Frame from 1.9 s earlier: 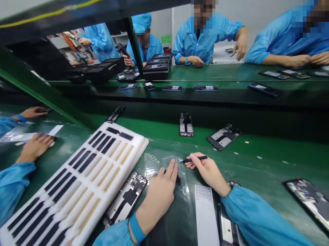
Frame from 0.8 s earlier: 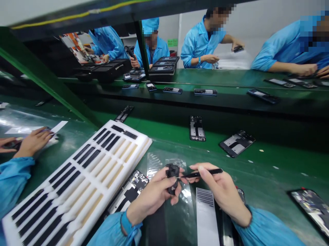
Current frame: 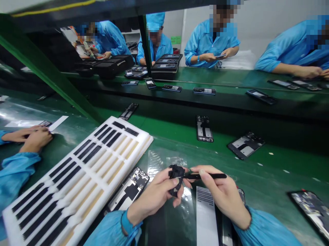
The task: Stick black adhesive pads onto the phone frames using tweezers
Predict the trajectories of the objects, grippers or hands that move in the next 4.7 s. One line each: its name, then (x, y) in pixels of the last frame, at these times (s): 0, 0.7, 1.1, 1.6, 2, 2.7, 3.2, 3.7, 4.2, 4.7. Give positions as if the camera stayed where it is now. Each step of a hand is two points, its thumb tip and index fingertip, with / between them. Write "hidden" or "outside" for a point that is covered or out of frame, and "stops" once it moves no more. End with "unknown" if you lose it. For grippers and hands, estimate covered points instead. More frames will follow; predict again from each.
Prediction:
black tweezers: (206, 176) (235, 207) (238, 207) (238, 207) (238, 204) (259, 191) (256, 190) (255, 193) (264, 182) (270, 186)
small black plastic piece: (176, 179) (201, 223) (201, 224) (202, 223) (202, 223) (204, 215) (185, 187) (208, 226) (220, 236) outside
black and silver phone frame: (232, 224) (232, 224) (232, 224) (232, 224) (232, 224) (232, 224) (232, 224) (232, 224) (232, 224) (240, 220)
left hand: (182, 178)/(186, 173) (178, 220)/(205, 206) (184, 217)/(206, 204) (183, 216)/(206, 205) (183, 214)/(205, 205) (187, 208)/(206, 200) (189, 193)/(186, 179) (199, 225)/(207, 218) outside (218, 240)/outside
right hand: (200, 172)/(190, 172) (232, 204)/(224, 206) (235, 203)/(225, 205) (234, 205)/(226, 204) (233, 202)/(224, 203) (256, 184)/(243, 194) (253, 184)/(244, 198) (253, 190)/(240, 189) (273, 178)/(251, 177) (272, 178)/(252, 179)

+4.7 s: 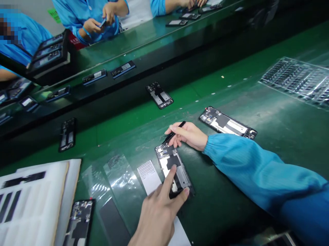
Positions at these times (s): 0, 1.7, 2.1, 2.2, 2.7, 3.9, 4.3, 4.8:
black tweezers: (174, 133) hidden hidden hidden (175, 150) (100, 189) (93, 210) (87, 216)
small black plastic piece: (177, 193) hidden outside (115, 236) hidden (115, 217) outside outside
black and silver phone frame: (174, 171) (25, 198) stops
black and silver phone frame: (159, 95) (167, 94) (160, 99) (156, 120) (160, 184) stops
right hand: (168, 127)/(167, 135) (159, 104)/(171, 99) (153, 97)/(167, 96) (156, 123)/(170, 121) (162, 163)/(180, 166) (90, 188)/(99, 191) (85, 207)/(92, 220) (77, 215)/(90, 230)

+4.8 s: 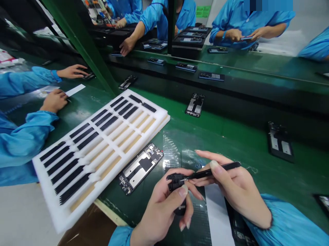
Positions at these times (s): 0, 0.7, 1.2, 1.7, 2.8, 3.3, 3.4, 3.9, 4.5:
black tweezers: (212, 172) (215, 178) (224, 140) (206, 140) (227, 146) (223, 149) (222, 150) (220, 151) (244, 140)
small black plastic piece: (178, 191) (177, 193) (185, 160) hidden (187, 152) (192, 155) stops
left hand: (184, 185)/(191, 175) (182, 182)/(191, 175) (178, 166)/(189, 156) (171, 162)/(184, 148) (194, 150)/(194, 148) (199, 156)/(201, 156) (199, 156)/(200, 155) (195, 155)/(197, 158) (196, 159)/(198, 154)
right hand: (209, 163)/(196, 179) (215, 168)/(200, 173) (222, 133)/(213, 140) (206, 133)/(197, 142) (225, 138)/(213, 144) (220, 144)/(208, 149) (219, 144)/(207, 149) (216, 147)/(207, 151) (247, 135)/(233, 141)

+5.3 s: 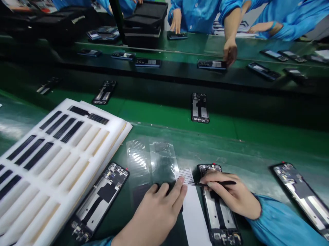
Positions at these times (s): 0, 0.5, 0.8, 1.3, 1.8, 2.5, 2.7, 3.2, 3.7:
black tweezers: (216, 183) (211, 180) (211, 178) (231, 168) (231, 168) (236, 159) (238, 159) (237, 158) (233, 157)
small black plastic piece: (172, 197) (183, 209) (184, 207) (165, 193) (179, 192) (193, 211) outside (221, 237) (217, 223)
black and silver phone frame: (218, 205) (218, 205) (218, 205) (218, 205) (218, 205) (218, 205) (218, 205) (223, 198) (223, 201)
left hand: (168, 202)/(186, 187) (169, 205)/(186, 187) (167, 205)/(185, 186) (172, 191)/(179, 188) (182, 189)/(188, 195) (181, 208)/(199, 194) (208, 239)/(224, 225) (220, 240)/(238, 232) (203, 230)/(227, 222)
right hand: (210, 183)/(202, 184) (205, 180)/(198, 183) (206, 175)/(196, 176) (230, 163)/(217, 167) (227, 163)/(216, 166) (239, 158)/(222, 159) (246, 152)/(226, 155) (240, 147)/(229, 156) (233, 147)/(229, 155)

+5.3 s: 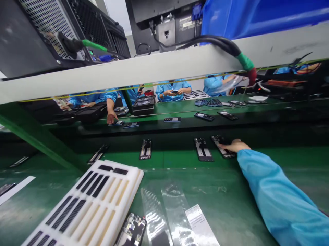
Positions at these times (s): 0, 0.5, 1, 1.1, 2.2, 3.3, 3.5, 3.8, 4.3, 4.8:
black tweezers: hidden (237, 183) (231, 193) (210, 191) (178, 208) (184, 230) (186, 232) (198, 201) (215, 204) (218, 211)
small black plastic piece: hidden hidden outside outside outside outside outside outside (190, 239) (195, 244)
black and silver phone frame: hidden (233, 191) (247, 233) stops

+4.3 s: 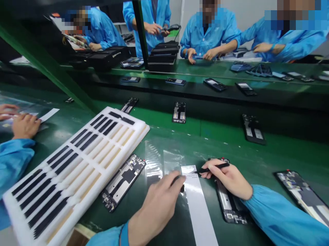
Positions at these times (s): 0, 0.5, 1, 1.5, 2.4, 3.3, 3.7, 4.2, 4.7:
black tweezers: (212, 168) (212, 174) (213, 174) (212, 172) (222, 188) (237, 172) (236, 162) stops
small black plastic piece: (178, 183) (181, 187) (184, 190) (187, 194) (188, 195) (184, 191) (182, 186) (179, 185) (177, 184)
left hand: (171, 189)/(185, 179) (174, 192)/(188, 181) (174, 193)/(188, 181) (174, 190)/(188, 180) (193, 195)/(201, 196) (189, 189)/(195, 185) (187, 183)/(191, 180) unknown
right hand: (207, 165)/(202, 170) (209, 173)/(202, 176) (209, 173)/(202, 175) (209, 171)/(199, 170) (215, 185)/(205, 181) (234, 167)/(221, 171) (235, 157)/(224, 159) (233, 158)/(225, 161) (232, 159)/(226, 166)

